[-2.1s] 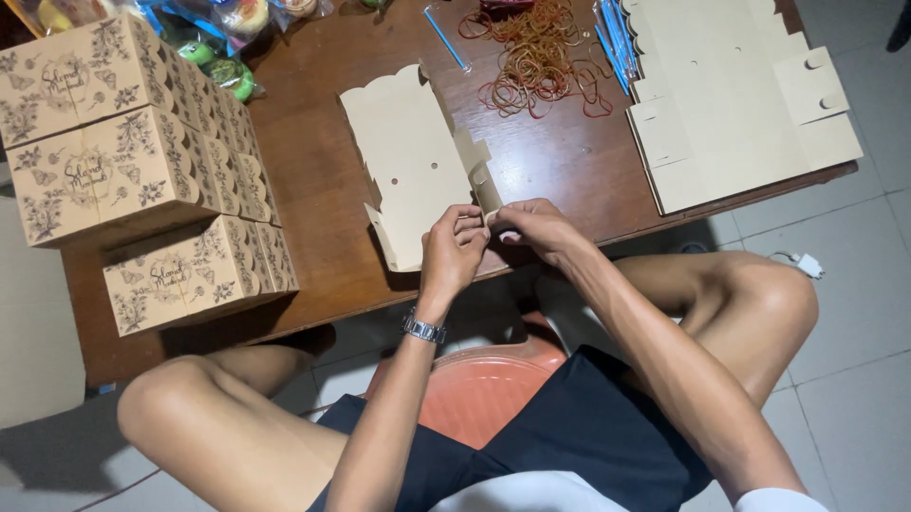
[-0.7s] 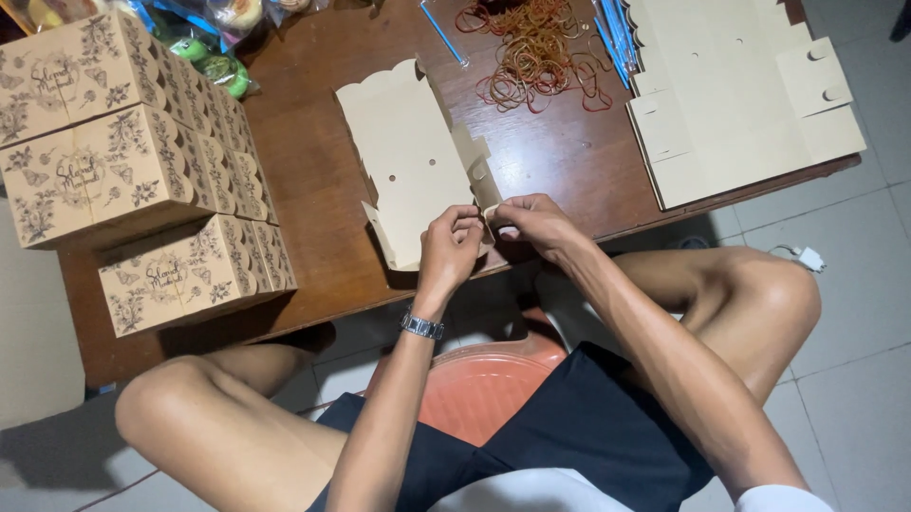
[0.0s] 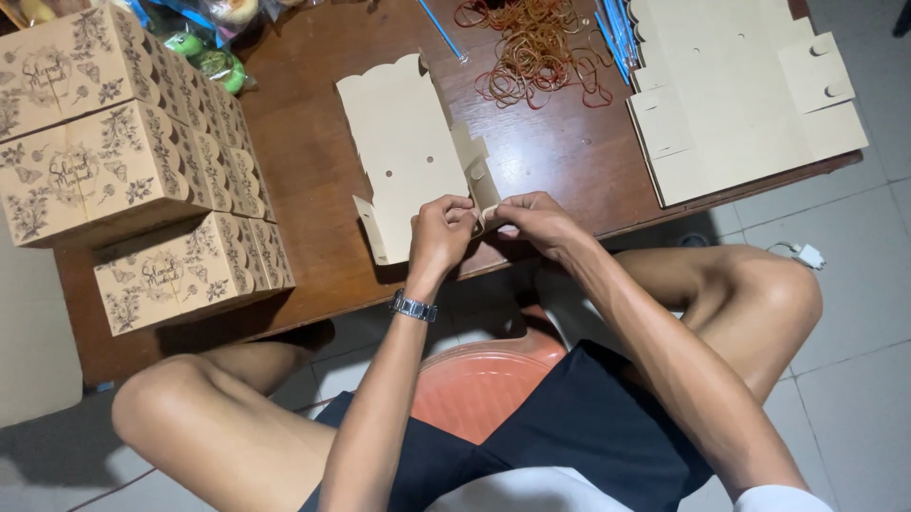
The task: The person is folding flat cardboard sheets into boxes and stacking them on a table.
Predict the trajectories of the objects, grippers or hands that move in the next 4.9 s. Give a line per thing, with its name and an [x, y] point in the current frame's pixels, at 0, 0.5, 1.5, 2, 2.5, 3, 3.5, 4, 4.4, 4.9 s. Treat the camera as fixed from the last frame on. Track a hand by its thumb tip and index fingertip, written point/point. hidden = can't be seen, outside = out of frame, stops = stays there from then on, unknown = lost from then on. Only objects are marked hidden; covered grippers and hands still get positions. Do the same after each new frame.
left hand: [472, 214]/[470, 204] [472, 213]/[475, 207] [485, 213]/[480, 210] [485, 210]/[479, 208] [484, 209]/[478, 207] [481, 213]/[473, 202] [415, 208]/[410, 195] [371, 230]/[346, 181] [374, 228]/[350, 175] [385, 224]/[364, 172]
right hand: [489, 218]/[489, 220] [488, 217]/[487, 219] [488, 214]/[490, 217] [491, 210]/[492, 216] [491, 211]/[489, 214] [483, 223]/[482, 214] [462, 206]/[481, 209] [470, 183]/[486, 147] [475, 180]/[505, 155] [469, 183]/[457, 154]

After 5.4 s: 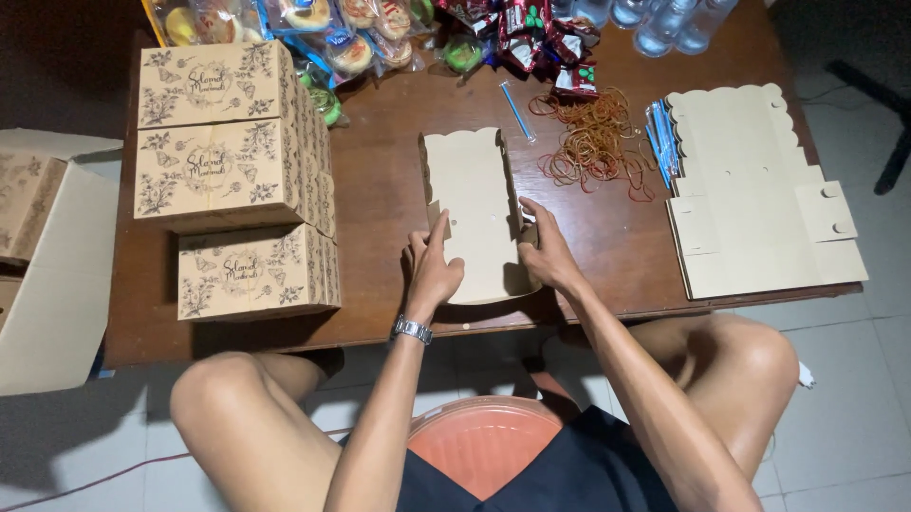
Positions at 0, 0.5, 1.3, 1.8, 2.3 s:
left hand: [454, 265]/[447, 216] [456, 253]/[444, 241] [450, 248]/[434, 233] stops
right hand: [525, 248]/[521, 198] [521, 250]/[518, 227] [515, 238]/[522, 226] [539, 253]/[526, 225] [496, 240]/[534, 199]

